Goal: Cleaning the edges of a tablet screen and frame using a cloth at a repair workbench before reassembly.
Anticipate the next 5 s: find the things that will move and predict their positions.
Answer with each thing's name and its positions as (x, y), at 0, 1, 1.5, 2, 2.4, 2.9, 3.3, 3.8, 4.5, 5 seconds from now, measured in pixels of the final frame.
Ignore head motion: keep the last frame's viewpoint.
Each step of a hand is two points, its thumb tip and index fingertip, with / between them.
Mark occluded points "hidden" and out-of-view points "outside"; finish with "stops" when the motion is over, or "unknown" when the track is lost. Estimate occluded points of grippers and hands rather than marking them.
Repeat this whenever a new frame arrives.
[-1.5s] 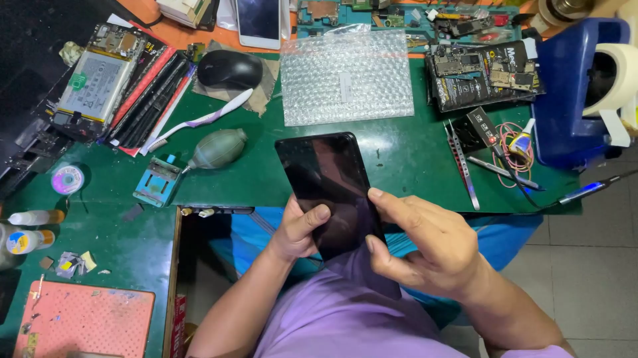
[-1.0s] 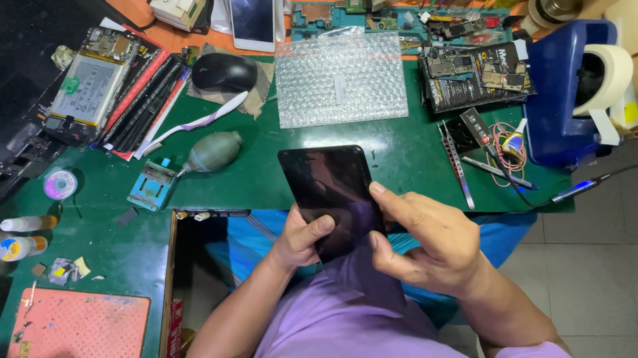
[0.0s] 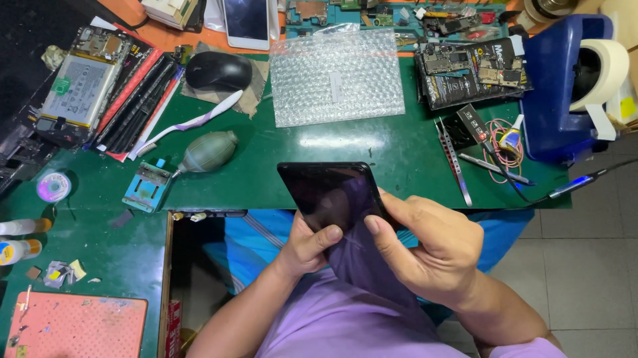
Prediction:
black tablet: (344, 231) (345, 231) (349, 238) (354, 249) (357, 175) (348, 179) stops
left hand: (339, 229)/(347, 191) (335, 229)/(349, 198) (337, 230)/(357, 204) (354, 219)/(373, 178) (375, 217)/(363, 180) (392, 190)/(390, 184) (389, 193)/(381, 172) (382, 192)/(372, 181) (387, 190)/(375, 173) (386, 192)/(374, 172)
right hand: (373, 217)/(377, 196) (373, 226)/(382, 200) (372, 224)/(381, 185) (421, 225)/(432, 199) (407, 191)/(431, 182) (408, 198)/(408, 188) (408, 200)/(412, 183) (391, 200)/(397, 191) (410, 189)/(412, 168) (409, 189)/(409, 159)

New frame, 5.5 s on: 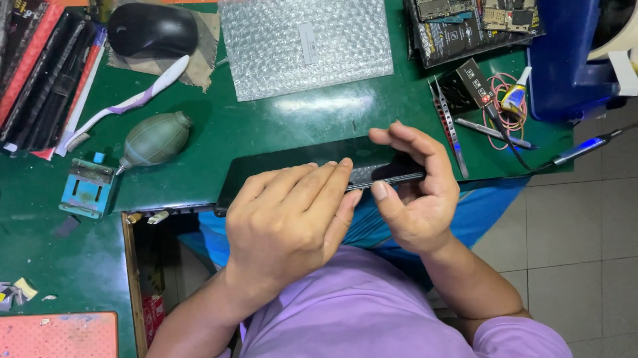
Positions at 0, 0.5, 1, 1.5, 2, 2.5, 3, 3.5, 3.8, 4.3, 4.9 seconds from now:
black tablet: (317, 171) (323, 169) (327, 170) (349, 197) (328, 224) (343, 205) (344, 197) (343, 194) (339, 192) (333, 193) (287, 193)
left hand: (358, 189)/(350, 164) (365, 191)/(352, 165) (365, 181)/(351, 165) (358, 236)/(350, 194) (335, 262)/(345, 253) (384, 227)/(395, 221) (394, 210)/(399, 207) (382, 215)/(396, 203) (312, 204)/(322, 202) (311, 198)/(320, 203) (189, 237)/(233, 220)
right hand: (376, 185)/(399, 130) (397, 193)/(409, 130) (418, 172)/(406, 154) (397, 236)/(392, 205) (371, 284)/(386, 262) (437, 238)/(442, 211) (437, 225)/(431, 210) (436, 224)/(431, 209) (413, 232)/(429, 210) (414, 230)/(423, 217) (358, 177)/(362, 117)

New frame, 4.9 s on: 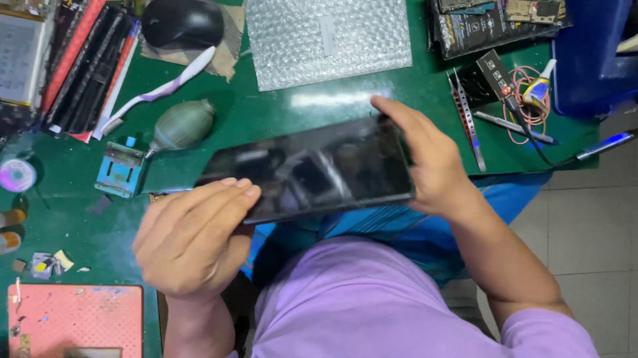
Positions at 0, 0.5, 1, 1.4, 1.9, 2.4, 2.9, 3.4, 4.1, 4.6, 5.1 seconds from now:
black tablet: (307, 171) (292, 146) (393, 99) (337, 147) (319, 127) (302, 128) (302, 129) (325, 152) (340, 162) (319, 119) (337, 119)
bubble wrap pouch: (329, 38) (324, 72) (400, 120) stops
left hand: (216, 207)/(256, 193) (242, 188)/(257, 187) (368, 244)/(323, 166) (326, 161)/(324, 122) (313, 149)/(297, 105) (300, 150)/(283, 110) (301, 150)/(287, 116) (322, 175)/(298, 128) (334, 174)/(322, 147) (262, 141)/(296, 119) (272, 147)/(300, 127)
right hand: (374, 162)/(380, 103) (346, 188)/(343, 153) (426, 158)/(431, 97) (388, 168)/(353, 131) (374, 199)/(348, 169) (363, 205)/(348, 204) (365, 208)/(347, 201) (378, 187)/(378, 210) (389, 147)/(387, 204) (381, 156)/(364, 130) (391, 169)/(380, 142)

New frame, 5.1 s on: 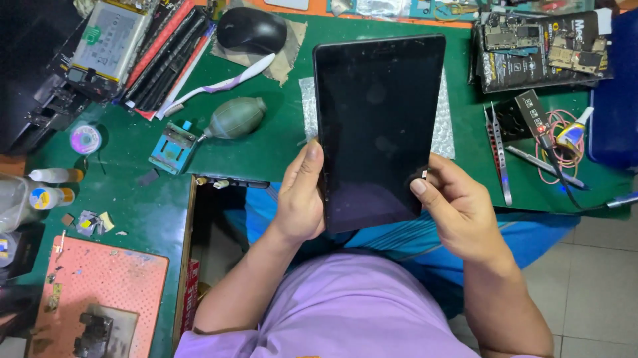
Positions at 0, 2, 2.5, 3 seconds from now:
black tablet: (377, 131) (379, 109) stops
perforated metal tweezers: (497, 152) (497, 152) (497, 152) (473, 115)
silver craft knife: (545, 167) (545, 167) (517, 144) (494, 142)
left hand: (318, 144)/(347, 130) outside unknown
right hand: (421, 185)/(414, 158) (544, 145)/(552, 129) (514, 161)/(528, 145) (486, 155)/(503, 152)

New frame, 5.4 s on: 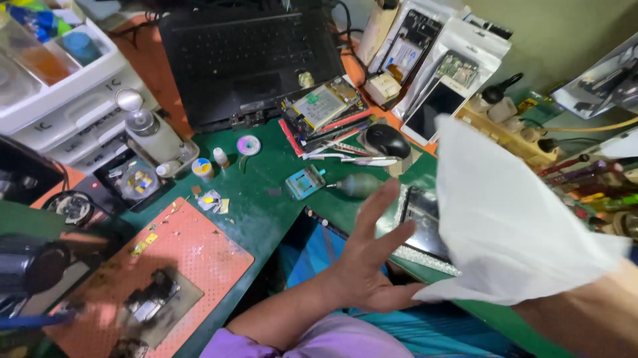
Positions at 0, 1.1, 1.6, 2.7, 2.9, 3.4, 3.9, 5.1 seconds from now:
white cleaning cloth: (503, 224) (346, 253) hidden hidden hidden (378, 244) outside (508, 303)
left hand: (424, 292)/(417, 232) (324, 246)/(323, 215) (262, 257)/(252, 252) (255, 250)/(242, 261) (252, 254)/(247, 263) (287, 264)/(286, 266) (451, 281)/(466, 273) (437, 251)/(433, 206)
right hand: (561, 299)/(546, 291) (319, 234)/(307, 224) (205, 114)/(201, 104) (163, 109)/(169, 110) (163, 109)/(166, 111) (361, 250)/(358, 243) outside/(485, 351) (507, 276)/(507, 275)

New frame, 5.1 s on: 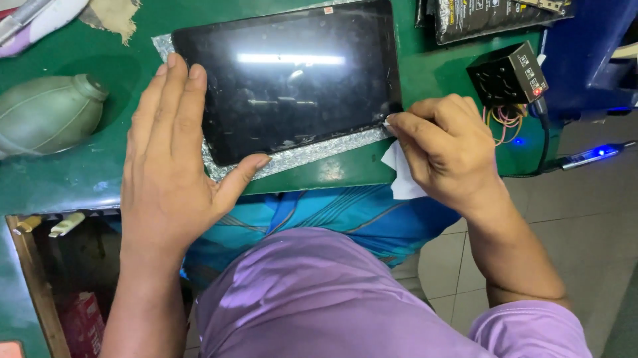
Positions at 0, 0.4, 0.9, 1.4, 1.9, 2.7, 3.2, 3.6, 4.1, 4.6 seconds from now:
white cleaning cloth: (403, 167) (411, 163) (402, 170) (398, 169) (385, 164) (271, 152) (241, 163) (238, 168) (225, 175) (204, 178)
left hand: (265, 152)/(198, 72) (268, 154)/(199, 72) (268, 153)/(199, 70) (268, 157)/(199, 73) (268, 159)/(200, 73) (262, 162)/(190, 72) (233, 175)/(176, 75) (181, 129)/(117, 18) (226, 178)/(179, 33) (239, 179)/(191, 45)
right hand: (395, 119)/(394, 119) (408, 116)/(404, 114) (394, 124)/(391, 122) (387, 123)/(384, 124) (372, 129)/(366, 129) (286, 155)/(277, 150) (254, 163)/(247, 162) (249, 163)/(240, 168) (237, 172)/(226, 175) (218, 181)/(206, 179)

